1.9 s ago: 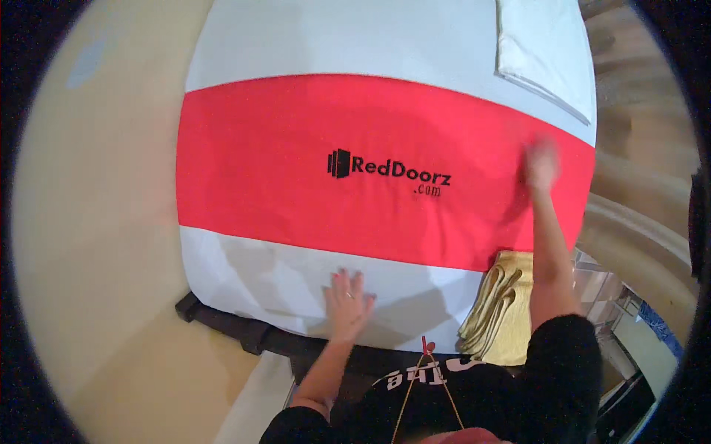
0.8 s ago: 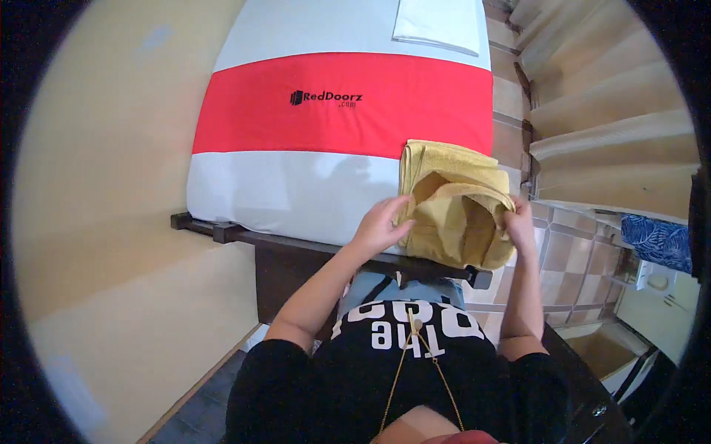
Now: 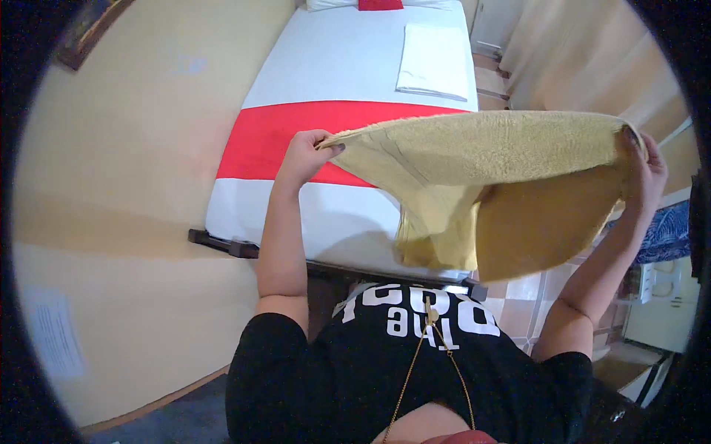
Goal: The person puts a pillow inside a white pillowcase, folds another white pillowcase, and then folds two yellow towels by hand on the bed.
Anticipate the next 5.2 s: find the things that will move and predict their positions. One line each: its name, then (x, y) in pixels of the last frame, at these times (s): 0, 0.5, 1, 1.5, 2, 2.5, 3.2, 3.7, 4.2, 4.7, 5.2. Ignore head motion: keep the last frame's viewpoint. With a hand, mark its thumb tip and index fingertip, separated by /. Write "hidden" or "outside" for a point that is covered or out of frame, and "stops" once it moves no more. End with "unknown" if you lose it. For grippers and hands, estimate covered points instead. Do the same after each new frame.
yellow towel: (494, 172) (489, 198) (493, 230) (501, 246) (508, 248) (516, 251) (523, 258) (464, 233) (415, 178) (355, 129) (286, 84)
left hand: (339, 151)/(337, 147) (341, 185)/(342, 177) (400, 250)/(404, 242) (440, 263)/(438, 251) (450, 274)/(452, 264) (447, 226)/(433, 205) (465, 251)/(466, 228) (313, 156)/(316, 153) (240, 93)/(251, 84) (221, 101)/(224, 96) (180, 111)/(178, 109)
right hand: (630, 137)/(629, 129) (627, 175)/(629, 158) (583, 245)/(576, 223) (593, 267)/(594, 236) (588, 254)/(583, 227) (606, 256)/(598, 227) (582, 247)/(564, 232) (603, 262)/(598, 253) (617, 229)/(621, 215) (572, 91)/(569, 82) (510, 29)/(502, 24)

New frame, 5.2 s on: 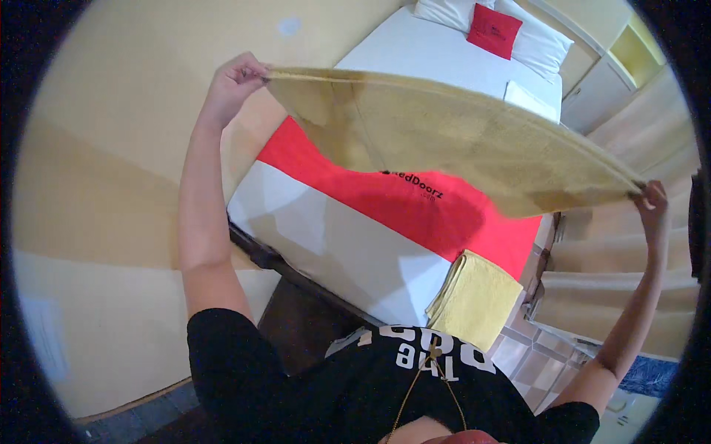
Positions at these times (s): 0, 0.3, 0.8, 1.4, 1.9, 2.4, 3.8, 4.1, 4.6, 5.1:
yellow towel: (444, 135) (429, 97) (430, 96) (392, 163) (392, 198) (388, 205) (393, 205) (422, 174) (428, 105) (398, 214)
left hand: (264, 79)/(263, 75) (229, 44)/(229, 36) (305, 6)/outside (273, 226)/(279, 217) (288, 266)/(293, 258) (310, 289)/(316, 282) (410, 184)/(410, 174) (392, 152)/(404, 150) (380, 86)/(381, 81) (361, 251)/(358, 244)
right hand: (640, 195)/(639, 186) (659, 190)/(659, 173) (590, 72)/(591, 62) (512, 241)/(512, 234) (500, 279)/(500, 275) (471, 180)/(471, 175) (400, 244)/(397, 245) (475, 240)/(465, 218) (500, 98)/(490, 101) (425, 262)/(428, 263)

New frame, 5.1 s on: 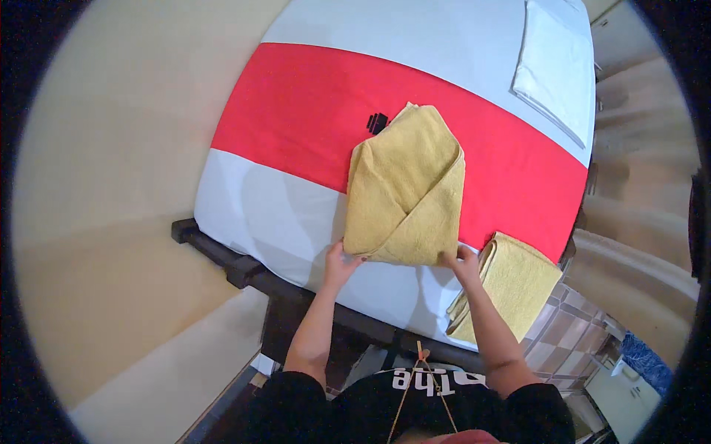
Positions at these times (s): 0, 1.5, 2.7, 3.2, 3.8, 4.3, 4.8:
yellow towel: (405, 191) (414, 180) (405, 210) (420, 250) (435, 253) (435, 255) (428, 259)
left hand: (360, 249)/(356, 241) (397, 223)/(397, 213) (410, 260)/(400, 243) (417, 275)/(419, 261) (410, 254)/(411, 248) (409, 254)/(403, 235) (418, 266)/(408, 241)
right hand: (445, 252)/(449, 250) (417, 233)/(427, 210) (413, 195)/(413, 180) (386, 331)/(379, 322) (436, 268)/(442, 244) (427, 243)/(433, 241) (425, 231)/(428, 229)

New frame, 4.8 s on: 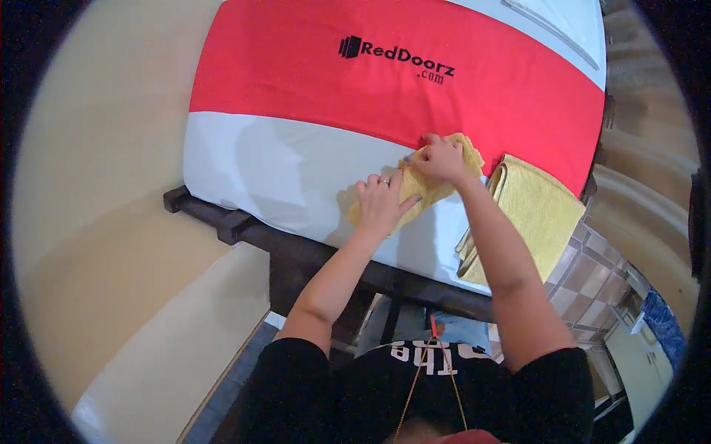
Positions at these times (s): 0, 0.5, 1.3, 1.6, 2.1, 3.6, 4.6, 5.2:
yellow towel: (417, 183) (427, 198) (427, 198) (425, 200) (379, 87) (323, 28) stops
yellow towel: (527, 220) (527, 220) (527, 220) (527, 220) (527, 220) (570, 271) (591, 307) (624, 398)
left hand: (415, 198)/(400, 170) (411, 227)/(412, 205) (431, 227)/(413, 210) (430, 228)/(412, 208) (379, 121)/(342, 79) (528, 299)/(534, 273) (502, 218)/(529, 159) unknown
right hand: (420, 157)/(424, 155) (421, 182)/(425, 166) (441, 190)/(442, 175) (439, 227)/(439, 210) (489, 226)/(502, 210) (594, 278)/(595, 257) (650, 331)/(658, 324) unknown

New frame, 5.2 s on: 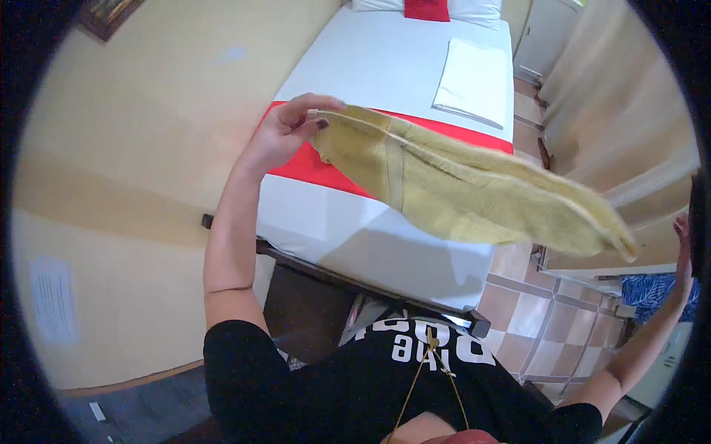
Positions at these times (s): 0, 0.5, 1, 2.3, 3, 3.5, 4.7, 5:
yellow towel: (461, 186) (437, 213) (438, 213) (438, 159) (413, 126) (424, 210) (418, 197) (413, 205)
left hand: (320, 127)/(337, 107) (428, 189)/(438, 170) (439, 197)/(447, 180) (280, 49)/(279, 50) (280, 157)/(279, 141) (327, 274)/(331, 271) (327, 284)/(333, 276) (340, 272)/(348, 266)
right hand: (688, 234)/(686, 216) (427, 205)/(434, 190) (443, 198)/(450, 187) (624, 182)/(631, 178) (602, 235)/(602, 232) (514, 300)/(510, 295) (488, 175)/(487, 174) (414, 250)/(412, 240)

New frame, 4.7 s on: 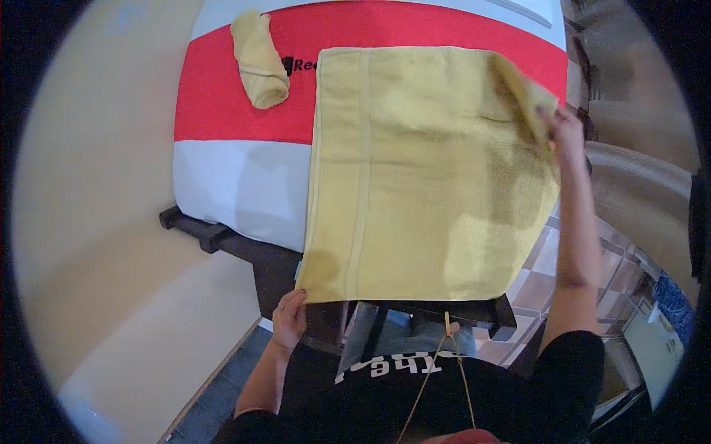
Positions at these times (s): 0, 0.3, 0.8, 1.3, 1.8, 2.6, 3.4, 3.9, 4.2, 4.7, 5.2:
yellow towel: (422, 175) (413, 183) (432, 179) (501, 232) (530, 34) (412, 162) (410, 159) (410, 158) (409, 159) (407, 141) (391, 226)
left hand: (301, 305)/(306, 298) (312, 295)/(320, 291) (477, 137)/(486, 126) (464, 158)/(486, 123) (338, 17)/outside (362, 216)/(354, 209) (407, 87)/(403, 79) (430, 136)/(436, 112) (396, 291)/(406, 286) (393, 188)/(399, 168) (375, 271)/(381, 249)
right hand: (542, 111)/(539, 106) (420, 244)/(415, 234) (393, 263)/(394, 256) (513, 372)/(551, 307) unknown

